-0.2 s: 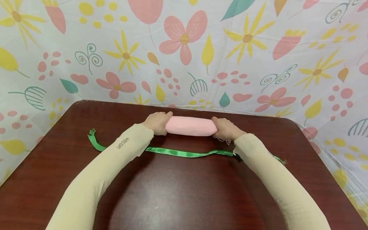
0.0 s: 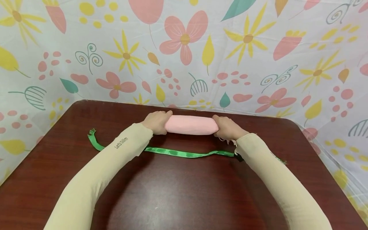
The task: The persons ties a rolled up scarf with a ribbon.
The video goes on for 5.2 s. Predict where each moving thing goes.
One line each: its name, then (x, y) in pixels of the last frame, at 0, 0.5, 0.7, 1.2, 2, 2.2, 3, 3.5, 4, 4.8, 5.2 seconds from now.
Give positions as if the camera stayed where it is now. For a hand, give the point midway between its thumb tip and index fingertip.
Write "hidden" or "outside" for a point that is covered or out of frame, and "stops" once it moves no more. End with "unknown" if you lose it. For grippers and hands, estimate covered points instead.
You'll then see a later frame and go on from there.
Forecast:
rolled pink fringed scarf: (192, 125) (194, 122) (195, 122) (197, 120) (202, 123) (202, 125) (201, 136) (199, 142) (196, 148) (190, 154) (188, 155)
left hand: (174, 124) (173, 119) (173, 119) (175, 117) (177, 115) (177, 115) (182, 116) (185, 118) (187, 119) (194, 121) (197, 123)
right hand: (220, 129) (223, 125) (224, 126) (229, 124) (234, 130) (234, 134) (229, 154) (224, 164) (217, 173) (202, 180) (200, 182)

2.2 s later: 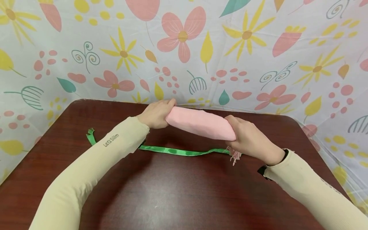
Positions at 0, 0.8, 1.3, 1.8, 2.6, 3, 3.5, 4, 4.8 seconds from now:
rolled pink fringed scarf: (201, 123) (200, 134) (198, 140) (195, 147) (189, 152) (188, 153) (186, 156) stops
left hand: (176, 114) (181, 115) (184, 116) (186, 117) (193, 120) (196, 121) (196, 124) (195, 125) (192, 120)
right hand: (233, 132) (229, 152) (224, 163) (216, 172) (202, 179) (199, 181) (197, 184) (196, 185) (200, 188)

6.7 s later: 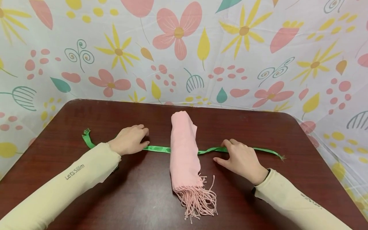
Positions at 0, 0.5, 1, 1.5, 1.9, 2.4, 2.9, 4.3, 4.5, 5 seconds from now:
left hand: (153, 141) (149, 142) (142, 147) (135, 149) (131, 146) (133, 143) (140, 138) (160, 126) (161, 126) (165, 125)
right hand: (225, 154) (229, 151) (236, 150) (241, 150) (243, 149) (242, 147) (240, 143) (222, 133) (220, 133) (217, 134)

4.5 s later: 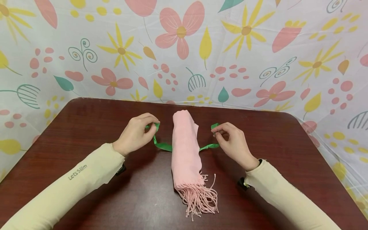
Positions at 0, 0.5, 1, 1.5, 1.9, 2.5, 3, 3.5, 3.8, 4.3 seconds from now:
green satin ribbon: (167, 147) (167, 148) (167, 148) (167, 147) (168, 145) (171, 143) (173, 141) (178, 135) (180, 133) (179, 132)
left hand: (163, 125) (167, 124) (167, 124) (174, 124) (180, 122) (187, 123) (191, 124) (184, 125) (185, 130) (181, 131)
right hand: (221, 132) (219, 133) (213, 133) (206, 132) (196, 132) (189, 132) (185, 134) (186, 130) (187, 130) (189, 128)

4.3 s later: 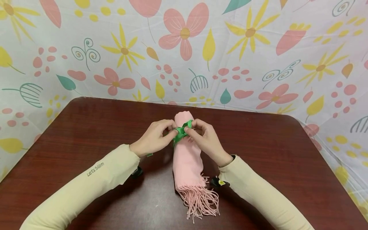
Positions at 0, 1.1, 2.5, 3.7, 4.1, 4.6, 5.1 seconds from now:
green satin ribbon: (181, 133) (185, 131) (186, 134) (186, 138) (186, 139) stops
left hand: (183, 133) (182, 131) (164, 134) (158, 138) (153, 141) (149, 144) (148, 143)
right hand: (192, 130) (200, 128) (226, 123) (241, 134) (242, 139) (244, 145) (245, 149)

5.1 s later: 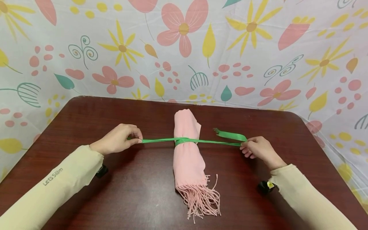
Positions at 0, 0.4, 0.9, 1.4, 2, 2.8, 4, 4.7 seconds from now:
left hand: (147, 142) (148, 143) (150, 146) (152, 148) (158, 147) (162, 139) (168, 142) (166, 142)
right hand: (246, 147) (247, 149) (253, 150) (252, 150) (249, 147) (238, 147) (221, 150) (223, 153)

